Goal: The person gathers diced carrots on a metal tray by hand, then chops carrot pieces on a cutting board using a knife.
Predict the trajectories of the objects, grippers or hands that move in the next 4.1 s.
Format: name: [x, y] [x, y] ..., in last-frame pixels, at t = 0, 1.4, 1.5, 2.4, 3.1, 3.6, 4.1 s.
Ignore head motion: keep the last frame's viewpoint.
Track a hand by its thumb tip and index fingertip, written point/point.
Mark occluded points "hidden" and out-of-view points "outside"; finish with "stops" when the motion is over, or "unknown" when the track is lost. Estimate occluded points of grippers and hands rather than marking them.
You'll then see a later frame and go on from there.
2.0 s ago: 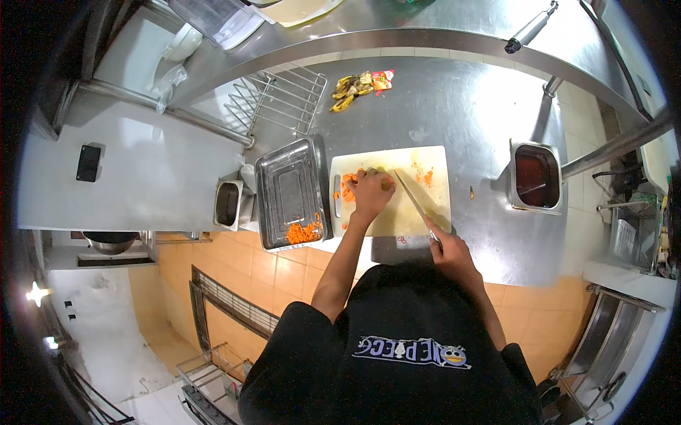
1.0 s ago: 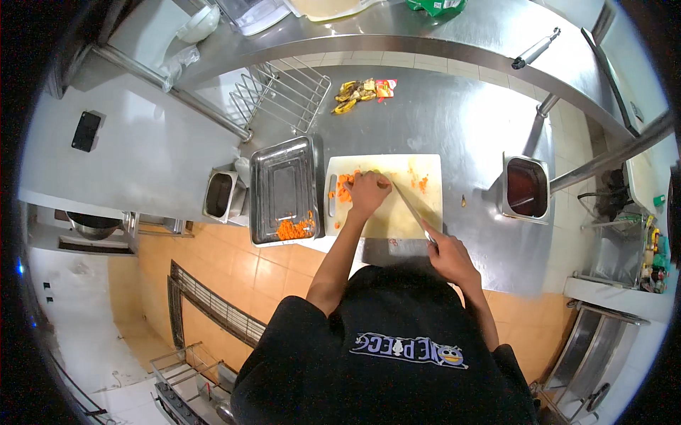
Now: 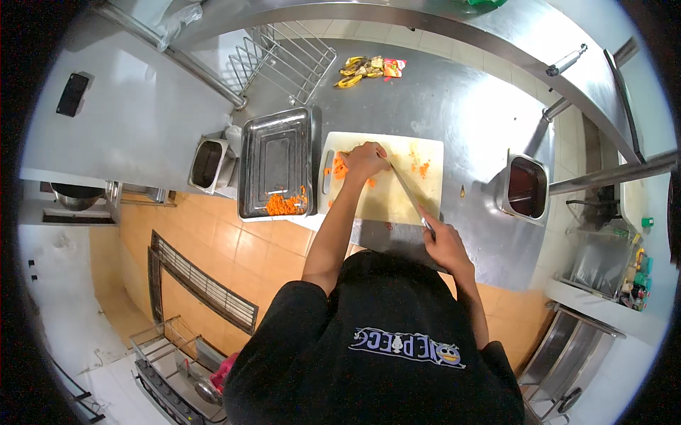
chef's knife: [411, 195] [401, 199] [406, 196] [394, 221] [421, 194] [426, 193] [401, 192]
small bunch of carrot pieces: [379, 155] hidden hidden [368, 182] [372, 182] [385, 185] [386, 183]
left hand: [387, 170]/[382, 159] [383, 202]/[381, 184] [384, 200]/[384, 183] [369, 179]/[367, 179] [372, 191]/[377, 185] [385, 190]/[384, 183] [388, 188]/[387, 182]
right hand: [425, 231]/[420, 204] [414, 241]/[412, 217] [416, 239]/[415, 215] [410, 248]/[411, 242] [407, 221]/[405, 230] [418, 217]/[417, 224] [410, 220]/[415, 224]

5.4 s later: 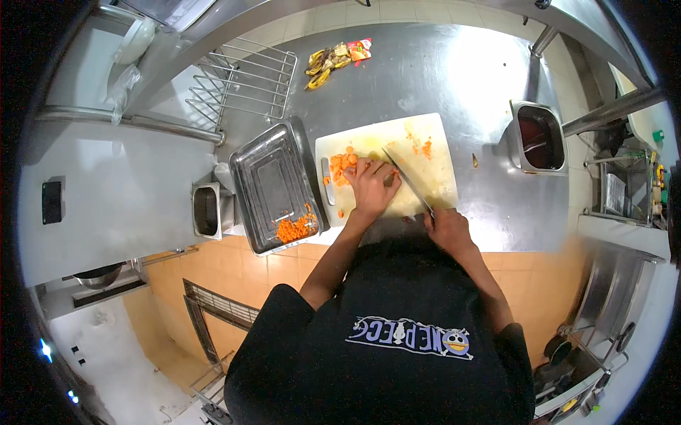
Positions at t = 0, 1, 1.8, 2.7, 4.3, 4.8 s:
chef's knife: [409, 183] [412, 183] [437, 171] [416, 183] stops
right hand: [426, 214]/[434, 211] [428, 213]/[435, 210] [442, 204]/[448, 206] [429, 210]/[438, 210] stops

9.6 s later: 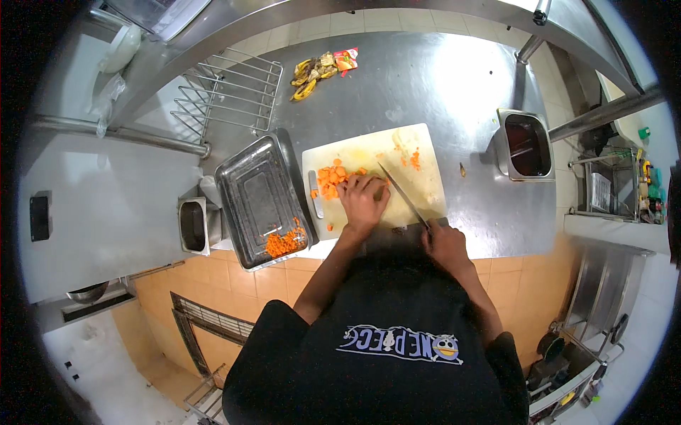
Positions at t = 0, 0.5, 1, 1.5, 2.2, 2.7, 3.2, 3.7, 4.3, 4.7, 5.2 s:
right hand: [423, 229]/[431, 228] [422, 232]/[429, 225] [416, 222]/[423, 217] [421, 223]/[430, 225] [421, 227]/[429, 227] [420, 230]/[428, 227] [418, 219]/[423, 218] [420, 219]/[427, 220] [421, 227]/[428, 226] [415, 216]/[422, 216] [419, 217]/[425, 217]

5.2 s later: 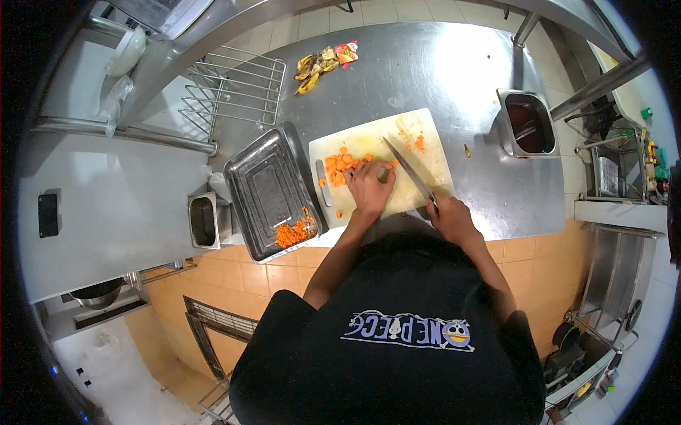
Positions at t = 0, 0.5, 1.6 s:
chef's knife: [413, 175] [422, 167] [428, 166]
right hand: [428, 201]/[434, 201] [434, 196]/[441, 198] [440, 195]/[446, 195]

